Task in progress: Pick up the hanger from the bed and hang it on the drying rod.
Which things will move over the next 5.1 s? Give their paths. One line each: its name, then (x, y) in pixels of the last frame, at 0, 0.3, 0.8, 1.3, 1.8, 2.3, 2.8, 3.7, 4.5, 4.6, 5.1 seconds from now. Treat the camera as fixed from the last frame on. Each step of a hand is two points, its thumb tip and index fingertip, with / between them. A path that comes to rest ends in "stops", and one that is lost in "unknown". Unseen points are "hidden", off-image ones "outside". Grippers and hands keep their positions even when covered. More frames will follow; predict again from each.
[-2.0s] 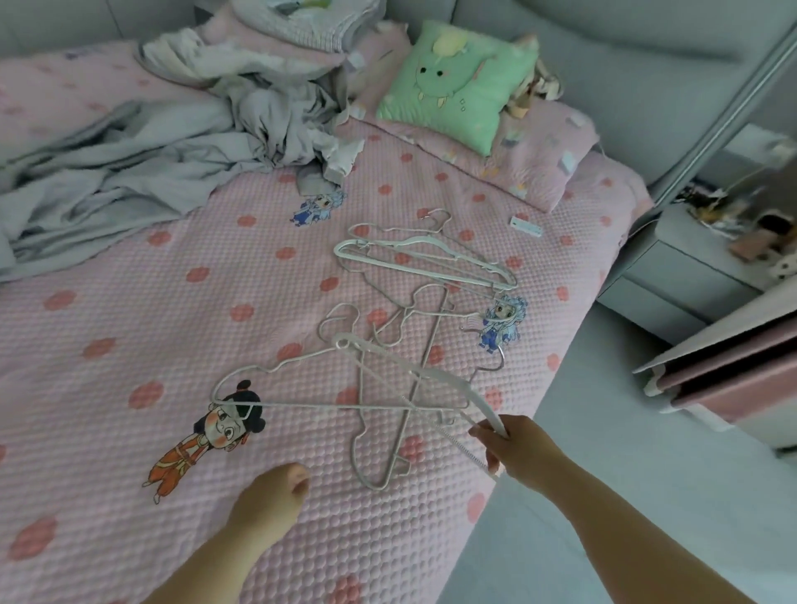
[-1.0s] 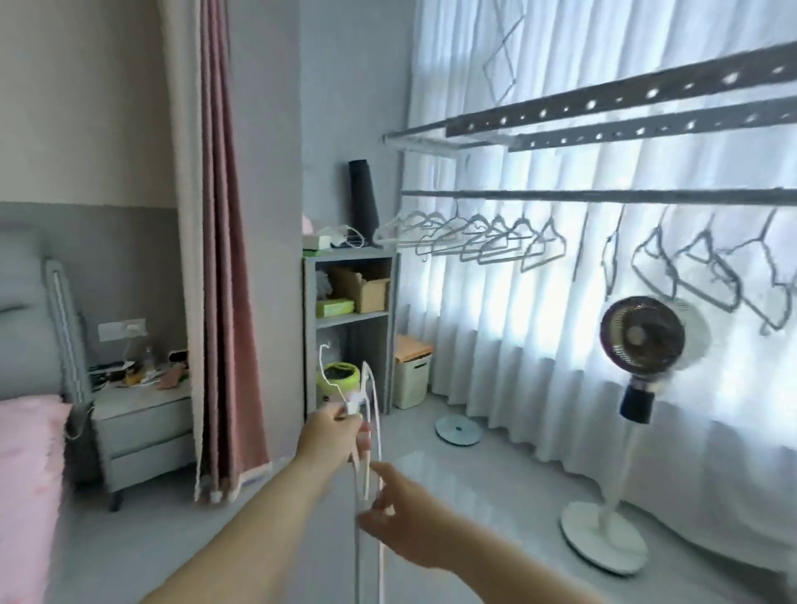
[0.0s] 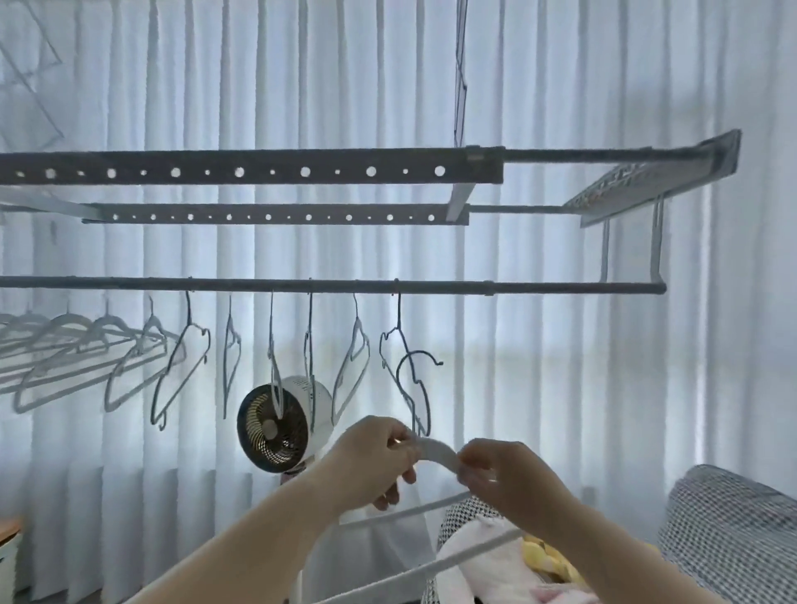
white plastic hanger with metal hook: (426, 492) (467, 438) (435, 366) (442, 360) (444, 374) (449, 377) (442, 363) stops
left hand: (417, 443)/(425, 455) (463, 403)/(461, 423) (440, 314)/(439, 325) (431, 323)/(441, 329) (434, 331)/(445, 338) (451, 320)/(442, 335) (387, 347)/(379, 356) unknown
right hand: (455, 471)/(448, 485) (488, 417)/(479, 416) (497, 313)/(490, 284) (499, 309)/(491, 277) (502, 312)/(493, 279) (498, 312)/(492, 280) (454, 315)/(440, 307) unknown

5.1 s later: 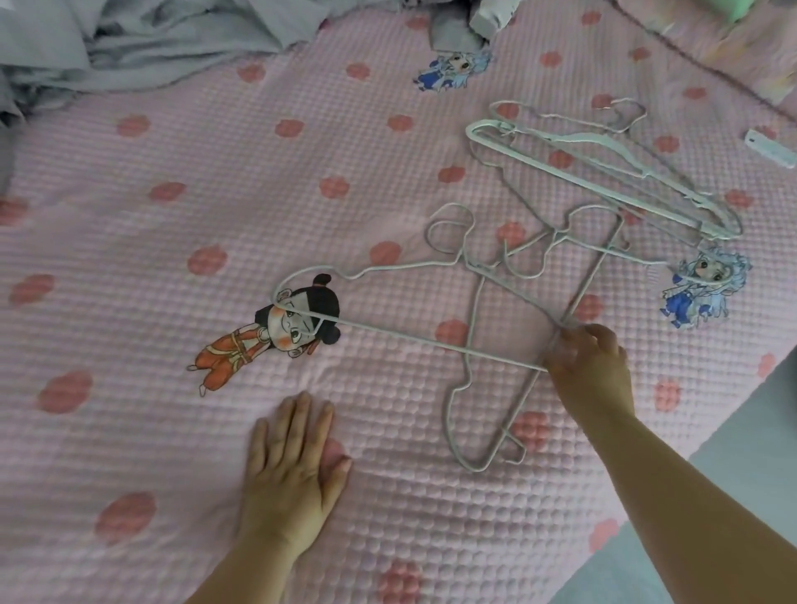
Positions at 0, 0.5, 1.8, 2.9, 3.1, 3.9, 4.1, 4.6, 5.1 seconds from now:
gray wire hanger: (442, 305) (438, 330) hidden hidden hidden hidden hidden hidden hidden
right hand: (549, 353)/(562, 329) (532, 364)/(539, 372) unknown

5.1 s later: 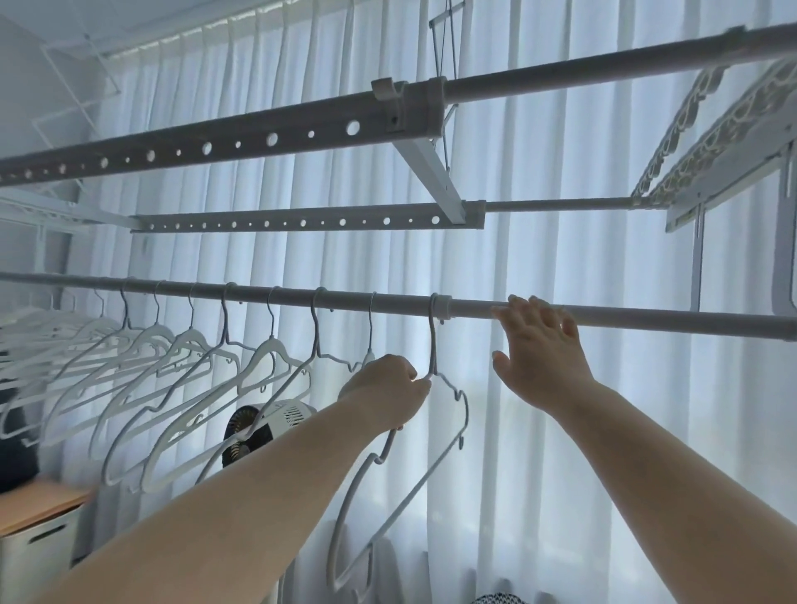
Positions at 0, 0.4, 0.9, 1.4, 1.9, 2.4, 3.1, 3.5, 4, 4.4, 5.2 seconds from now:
left hand: (424, 376)/(423, 392) (299, 352)/(303, 356) unknown
right hand: (492, 341)/(490, 293) (361, 319)/(362, 297) unknown

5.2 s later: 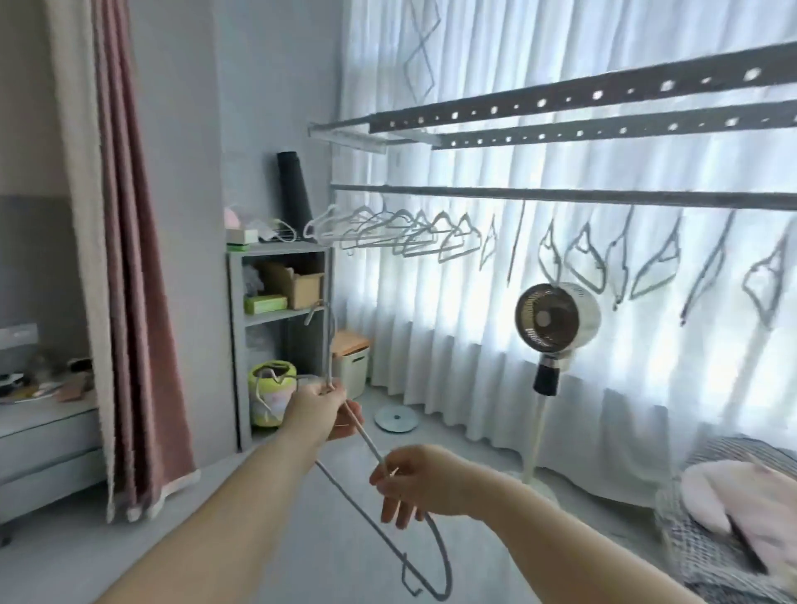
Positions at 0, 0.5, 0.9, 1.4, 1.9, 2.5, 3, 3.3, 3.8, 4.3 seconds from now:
gray wire hanger: (355, 467) (732, 449) outside outside outside outside outside outside outside hidden
left hand: (343, 386)/(350, 390) (754, 390)/(788, 405) outside outside outside outside outside outside outside (456, 383)/(477, 391)
right hand: (380, 482)/(366, 489) outside outside outside outside outside outside outside outside (524, 308)/(508, 314)

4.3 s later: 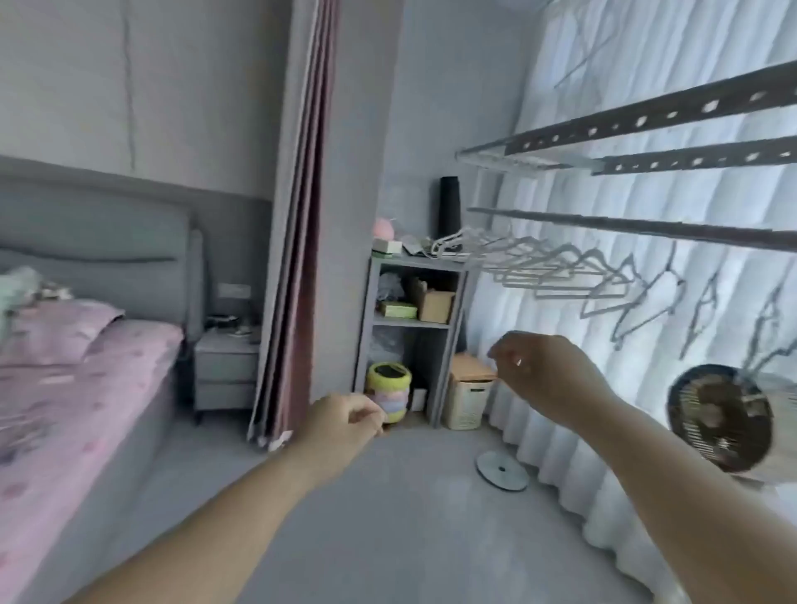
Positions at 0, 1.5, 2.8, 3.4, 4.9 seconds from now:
gray wire hanger: hidden outside (28, 372) (261, 376) hidden
left hand: (383, 414)/(389, 431) outside (10, 376)/(19, 371) (292, 318)/(286, 322) unknown
right hand: (500, 355)/(484, 358) outside (57, 360)/(48, 364) (287, 385)/(275, 384) unknown

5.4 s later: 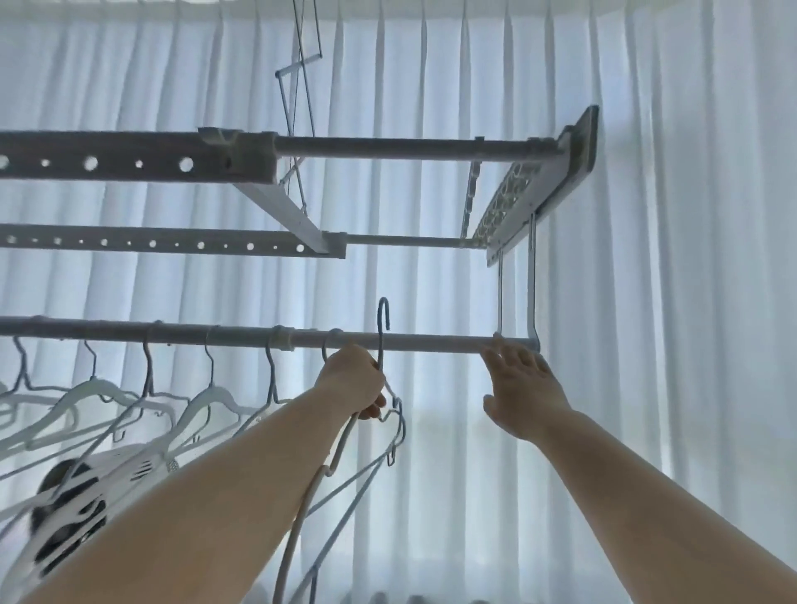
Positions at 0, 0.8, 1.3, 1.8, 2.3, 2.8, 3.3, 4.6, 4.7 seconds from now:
gray wire hanger: (351, 479) (367, 493) (357, 520) hidden hidden hidden hidden hidden hidden
left hand: (371, 375)/(383, 382) (394, 401)/(390, 414) (214, 432)/(213, 456) unknown
right hand: (486, 384)/(476, 331) (477, 384)/(467, 331) (333, 383)/(323, 391) unknown

